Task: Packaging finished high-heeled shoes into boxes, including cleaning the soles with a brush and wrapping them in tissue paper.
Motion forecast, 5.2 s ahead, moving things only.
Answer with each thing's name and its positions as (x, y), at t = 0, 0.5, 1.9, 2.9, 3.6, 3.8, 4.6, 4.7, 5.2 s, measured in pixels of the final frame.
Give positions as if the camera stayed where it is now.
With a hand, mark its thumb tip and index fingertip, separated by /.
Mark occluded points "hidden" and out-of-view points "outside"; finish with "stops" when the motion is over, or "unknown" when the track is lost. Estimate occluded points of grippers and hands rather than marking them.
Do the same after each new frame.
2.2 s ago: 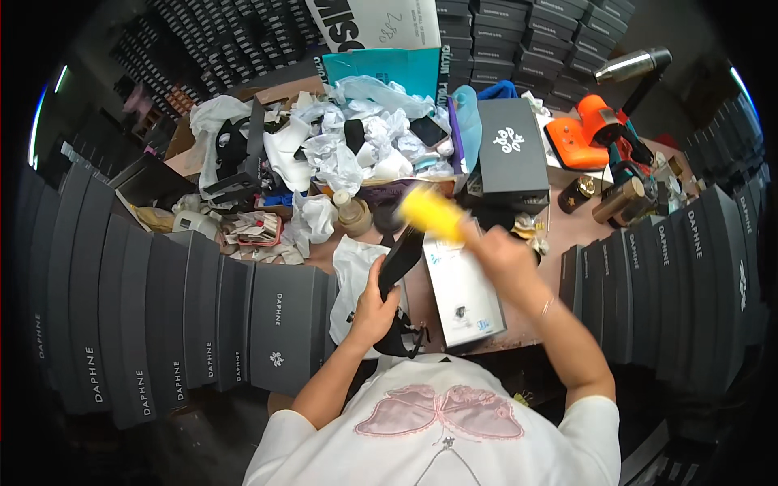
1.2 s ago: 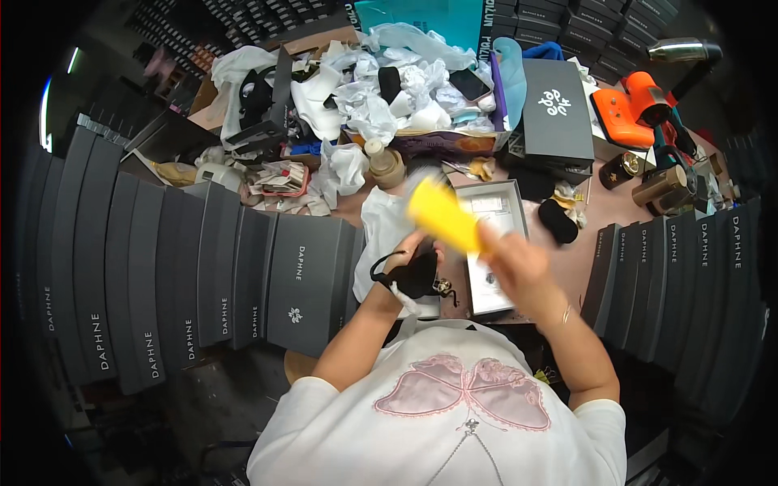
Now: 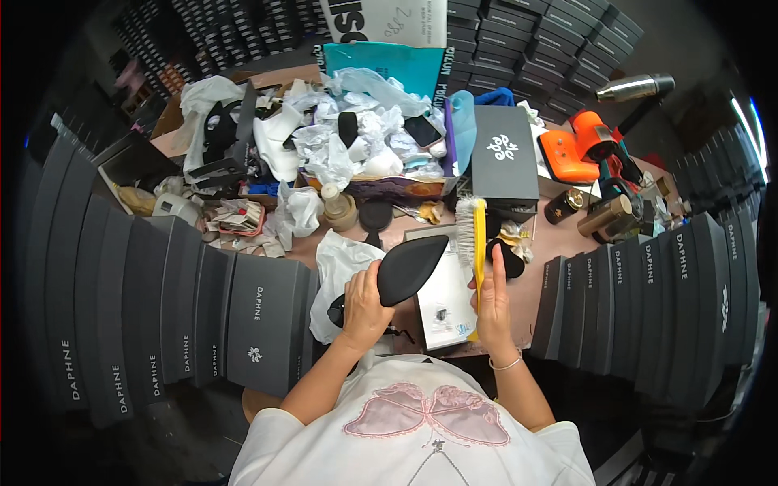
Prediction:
yellow brush: (478, 258) (498, 252) (458, 334) (534, 280) (538, 285) stops
black high-heeled shoe: (396, 277) (410, 289) (386, 240) (441, 303) (393, 297) (379, 297) (459, 320) (453, 320) (455, 269)
black high-heeled shoe: (339, 311) (339, 311) (339, 311) (339, 311) (339, 311) (339, 311) (339, 311) (339, 311) (369, 292)
black oval sponge: (508, 258) (508, 258) (508, 258) (508, 258) (386, 208) (376, 206) (465, 253) (438, 299) (490, 285)
left hand: (391, 296)/(380, 260) (402, 306)/(394, 270) (404, 239)/(404, 231) (422, 301)/(440, 320) (391, 318)/(412, 320) (361, 316)/(402, 322) (434, 341)/(447, 349) (432, 341)/(445, 348) (371, 292)/(363, 289)
right hand: (472, 287)/(480, 257) (504, 281)/(500, 257) (466, 364)/(460, 339) (524, 290)/(534, 276) (398, 219)/(388, 200) (386, 215)/(376, 204) (467, 273)/(465, 265) (452, 301)/(451, 291) (494, 279)/(493, 274)

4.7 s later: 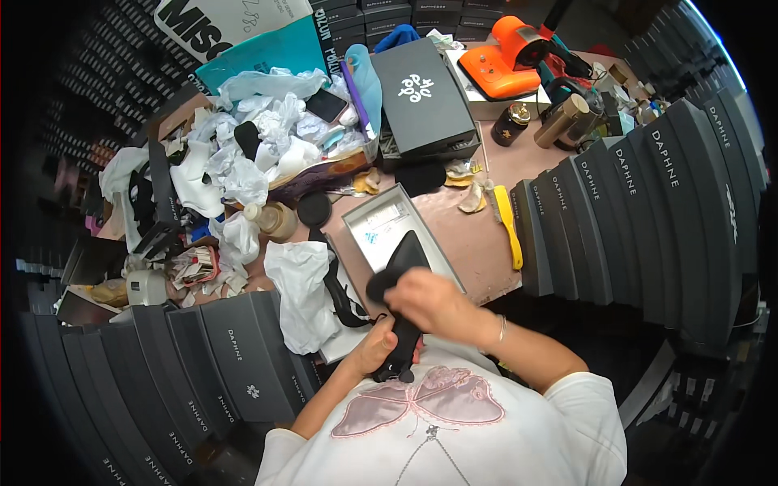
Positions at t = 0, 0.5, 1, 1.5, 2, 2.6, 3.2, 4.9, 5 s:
yellow brush: (508, 224) (508, 224) (508, 224) (508, 224) (508, 224) (508, 224) (508, 224) (506, 335) (508, 338)
black high-heeled shoe: (404, 309) (410, 244) stops
black high-heeled shoe: (337, 286) (338, 284) (316, 296) (326, 294) (376, 304) (390, 311) (347, 291) (370, 328) (372, 327)
black oval sponge: (387, 287) (447, 243) (314, 201) (337, 293) (371, 259) (383, 260) (444, 264) (476, 263) (476, 263)
left hand: (390, 337)/(419, 329) (337, 287)/(331, 285) (333, 302)/(335, 284) (304, 299)/(351, 280) (362, 312)/(404, 308) (401, 344)/(416, 316) (331, 271)/(363, 264) (380, 290)/(400, 292) (371, 299)/(392, 298)
right hand: (403, 283)/(396, 273) (450, 236)/(448, 229) (332, 208)/(325, 198) (354, 285)/(340, 274) (382, 281)/(378, 275) (405, 257)/(402, 243) (443, 268)/(434, 255) (448, 388)/(443, 369) (448, 390)/(450, 366)

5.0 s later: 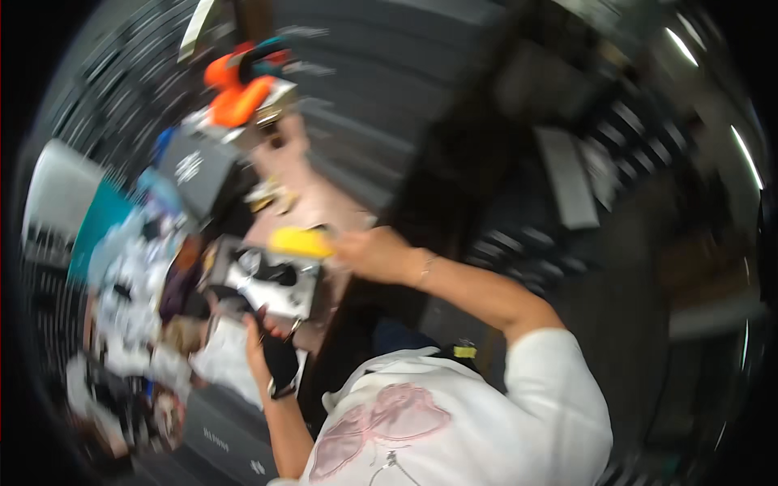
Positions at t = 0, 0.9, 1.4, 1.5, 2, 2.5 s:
yellow brush: (314, 245) (443, 336) (481, 356) (481, 382) (380, 369) (331, 393)
black high-heeled shoe: (267, 338) (388, 370) (411, 379) (418, 395) (364, 378) (254, 364)
left hand: (245, 317)/(263, 306) (419, 372)/(415, 364) (417, 398)/(410, 388) (423, 393)/(418, 384) (378, 386)/(366, 369) (210, 349)/(220, 333)
right hand: (344, 332)/(313, 309) (442, 370)/(422, 324) (486, 355)/(482, 342) (487, 369)/(481, 361) (407, 349)/(388, 337) (372, 376)/(343, 370)

